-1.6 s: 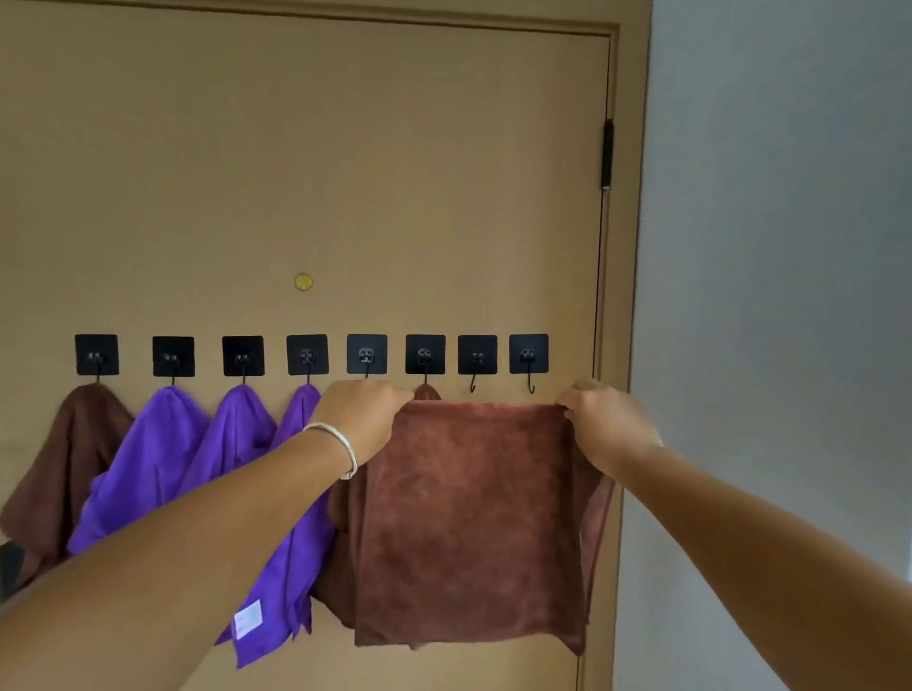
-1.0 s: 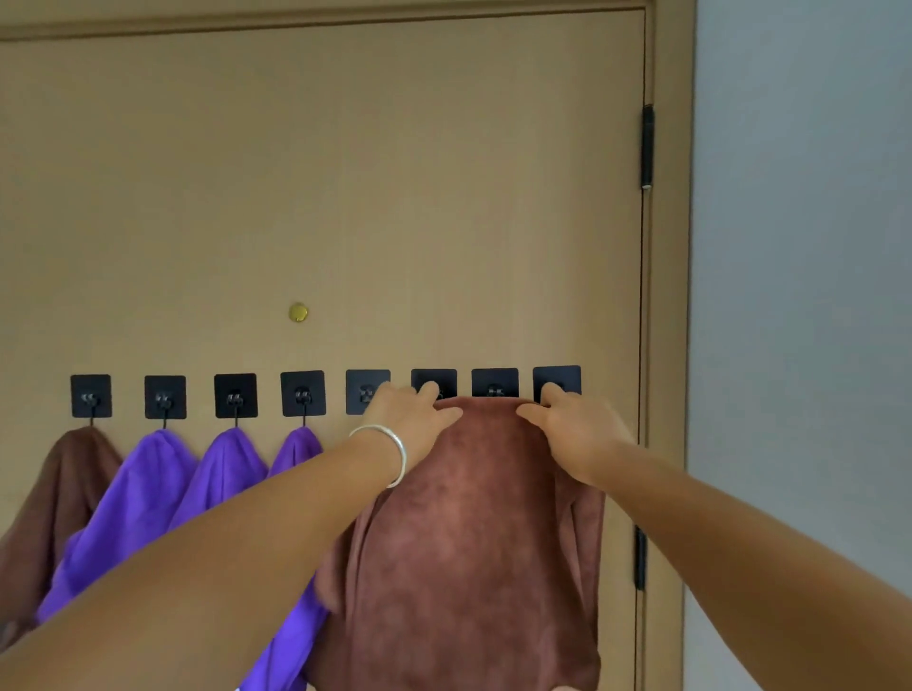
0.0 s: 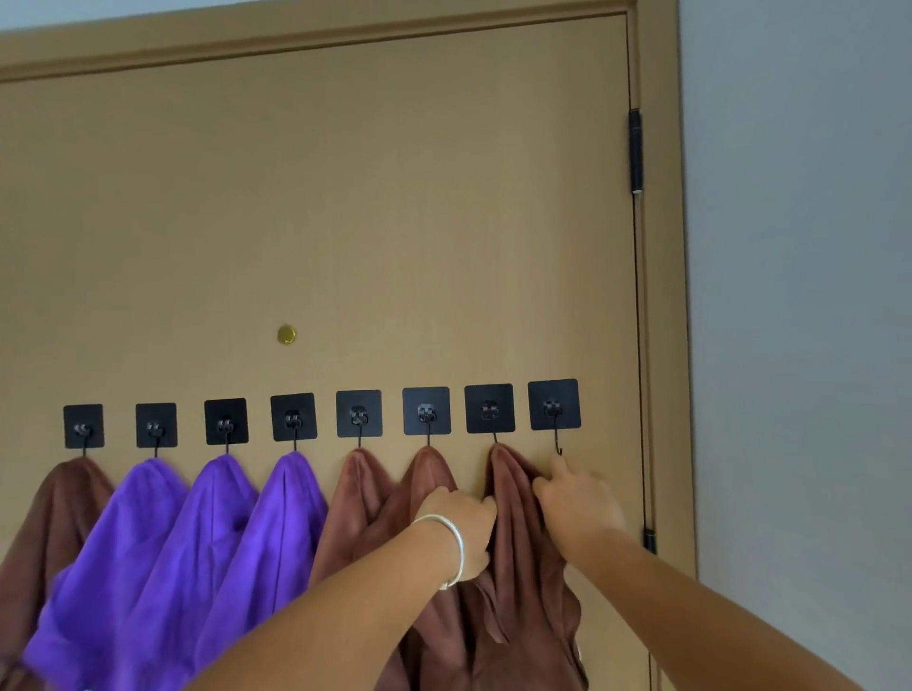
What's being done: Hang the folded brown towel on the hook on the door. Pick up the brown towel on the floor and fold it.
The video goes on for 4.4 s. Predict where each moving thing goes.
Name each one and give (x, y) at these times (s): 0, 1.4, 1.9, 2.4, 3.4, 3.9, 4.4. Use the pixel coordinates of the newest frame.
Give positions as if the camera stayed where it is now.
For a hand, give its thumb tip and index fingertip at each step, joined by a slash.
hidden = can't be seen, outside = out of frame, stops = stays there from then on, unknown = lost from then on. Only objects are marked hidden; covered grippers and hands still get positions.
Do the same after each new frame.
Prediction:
brown towel: (527, 584) (402, 563) (402, 563) hidden hidden hidden hidden
left hand: (482, 541)/(482, 511) (652, 483)/(655, 419) outside unknown
right hand: (552, 508)/(541, 490) (705, 504)/(714, 441) outside unknown

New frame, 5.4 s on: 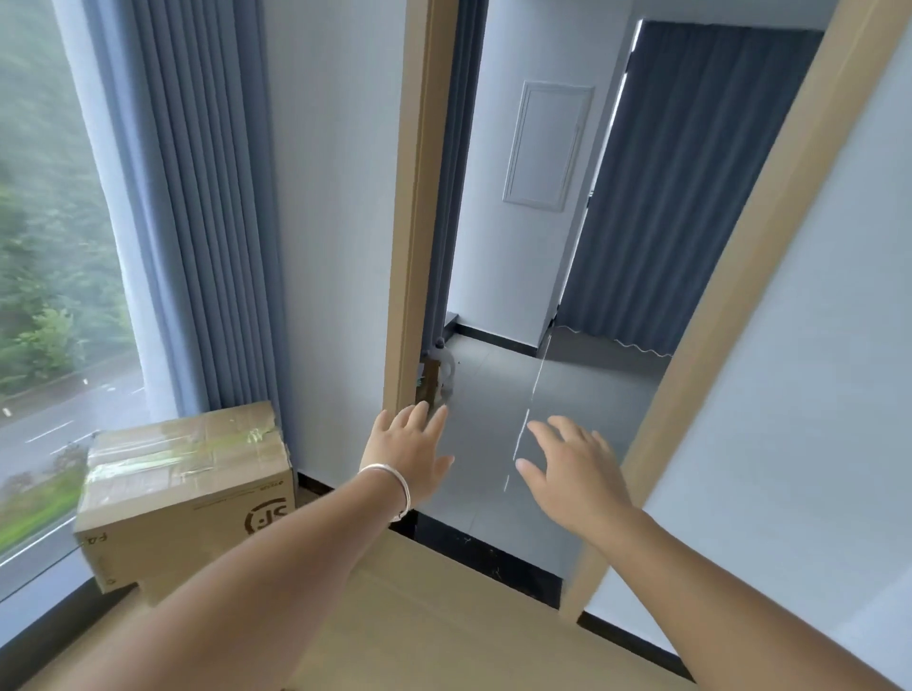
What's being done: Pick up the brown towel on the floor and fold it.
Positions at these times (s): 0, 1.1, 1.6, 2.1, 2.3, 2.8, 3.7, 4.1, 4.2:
left hand: (454, 450)/(444, 399) (215, 674)/(175, 686) outside outside outside outside outside outside outside
right hand: (521, 456)/(530, 420) (268, 595)/(248, 588) (259, 680)/(242, 678) outside outside outside outside outside outside

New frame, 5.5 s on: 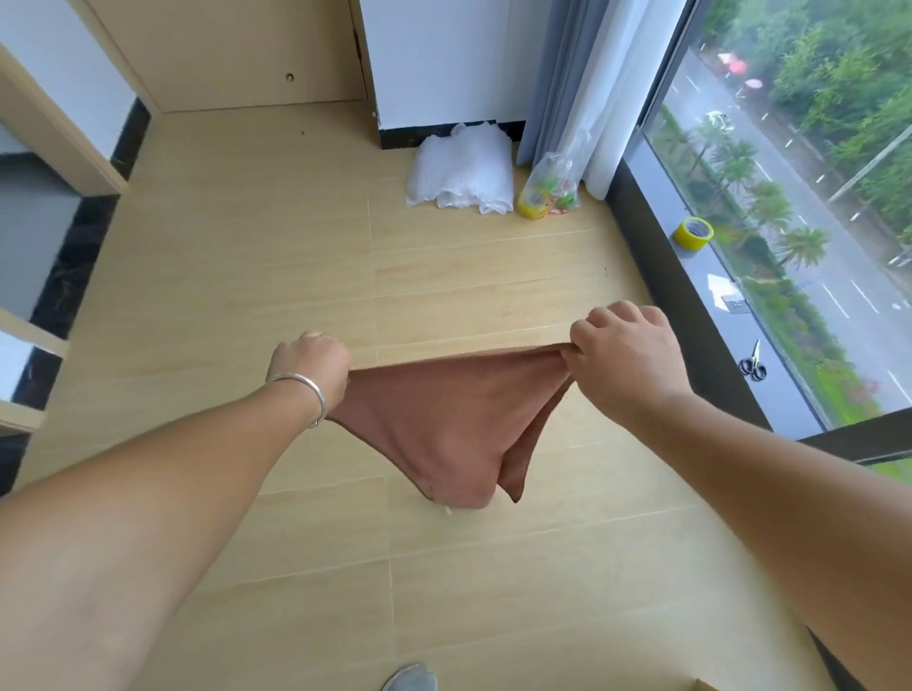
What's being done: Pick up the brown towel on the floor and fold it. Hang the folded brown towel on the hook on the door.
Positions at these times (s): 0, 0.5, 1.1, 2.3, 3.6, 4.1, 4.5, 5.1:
brown towel: (456, 420) (370, 445) (363, 629) (404, 592) (401, 549) (385, 526) (327, 520) hidden
left hand: (337, 371)/(332, 373) (191, 417)/(201, 426) outside (381, 587)/(382, 559) (335, 653)/(342, 636) (320, 552)/(324, 551) (235, 484)/(233, 487) unknown
right hand: (575, 341)/(580, 350) (529, 385)/(525, 394) outside (451, 583)/(441, 564) (455, 601)/(438, 591) (453, 533)/(457, 530) (438, 457)/(437, 454) unknown

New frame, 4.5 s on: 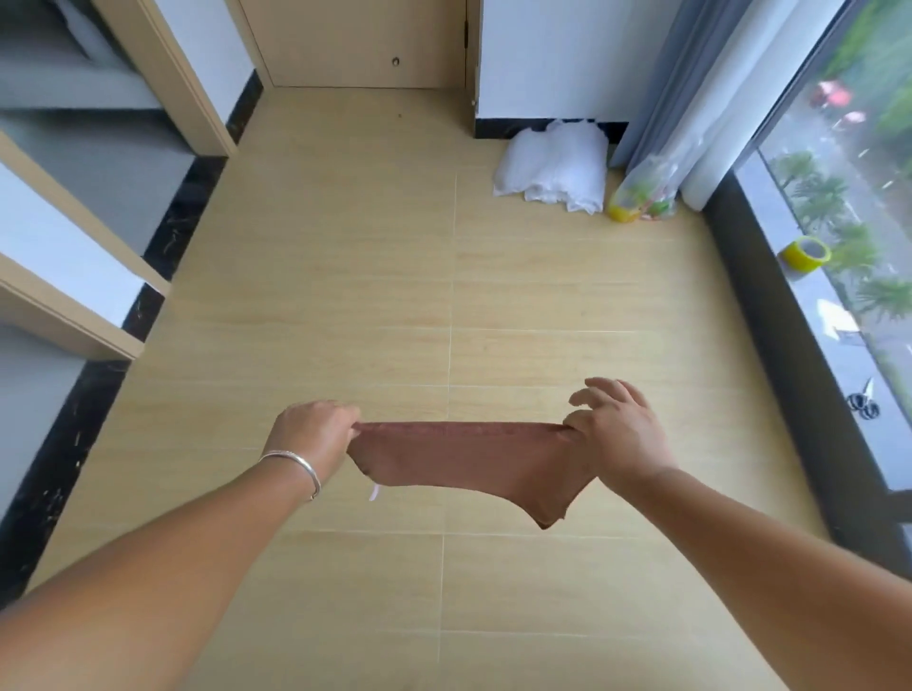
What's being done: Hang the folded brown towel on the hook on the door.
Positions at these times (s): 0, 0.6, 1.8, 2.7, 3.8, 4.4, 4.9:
brown towel: (473, 459) outside hidden outside outside outside outside

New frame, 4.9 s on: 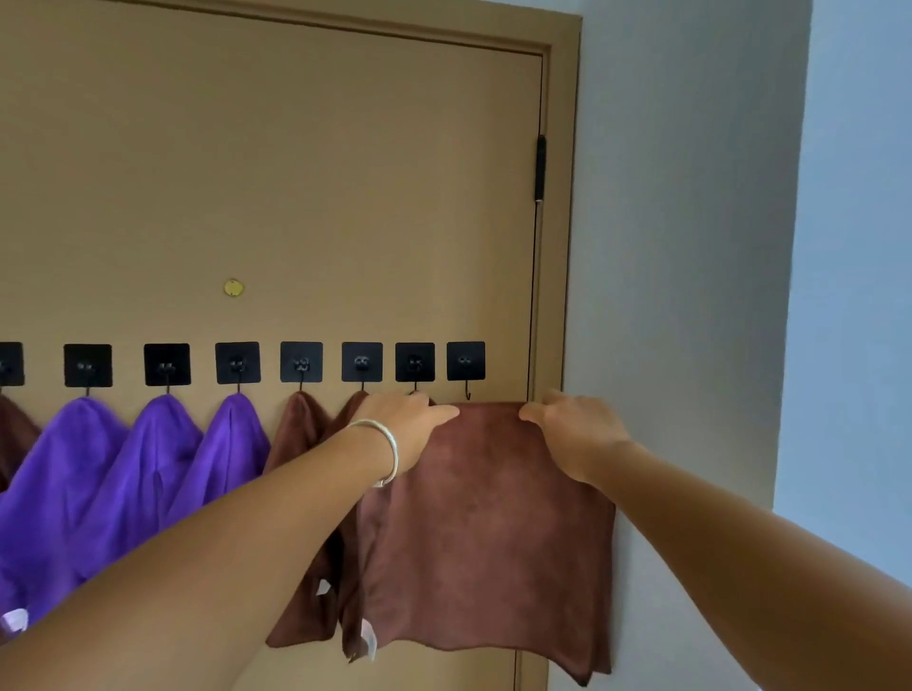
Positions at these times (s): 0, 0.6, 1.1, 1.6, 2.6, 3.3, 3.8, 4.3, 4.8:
brown towel: (411, 445) (411, 445) (411, 445) (411, 492) (411, 498) (419, 500) stops
brown towel: (487, 530) (460, 483) (466, 498) (483, 499) (483, 487) stops
left hand: (403, 419)/(458, 399) (420, 393)/(435, 386) (462, 432)/(456, 429) (469, 504)/(447, 467) (400, 473)/(399, 480) (348, 501)/(357, 458) (264, 527)/(290, 517) (144, 527)/(167, 466) (176, 573)/(205, 508)
right hand: (551, 420)/(520, 410) (507, 388)/(498, 387) (489, 423)/(482, 413) (484, 447)/(482, 424) (430, 453)/(420, 437) (378, 497)/(359, 465) (322, 505)/(313, 465) (180, 537)/(167, 484) (223, 568)/(223, 502)

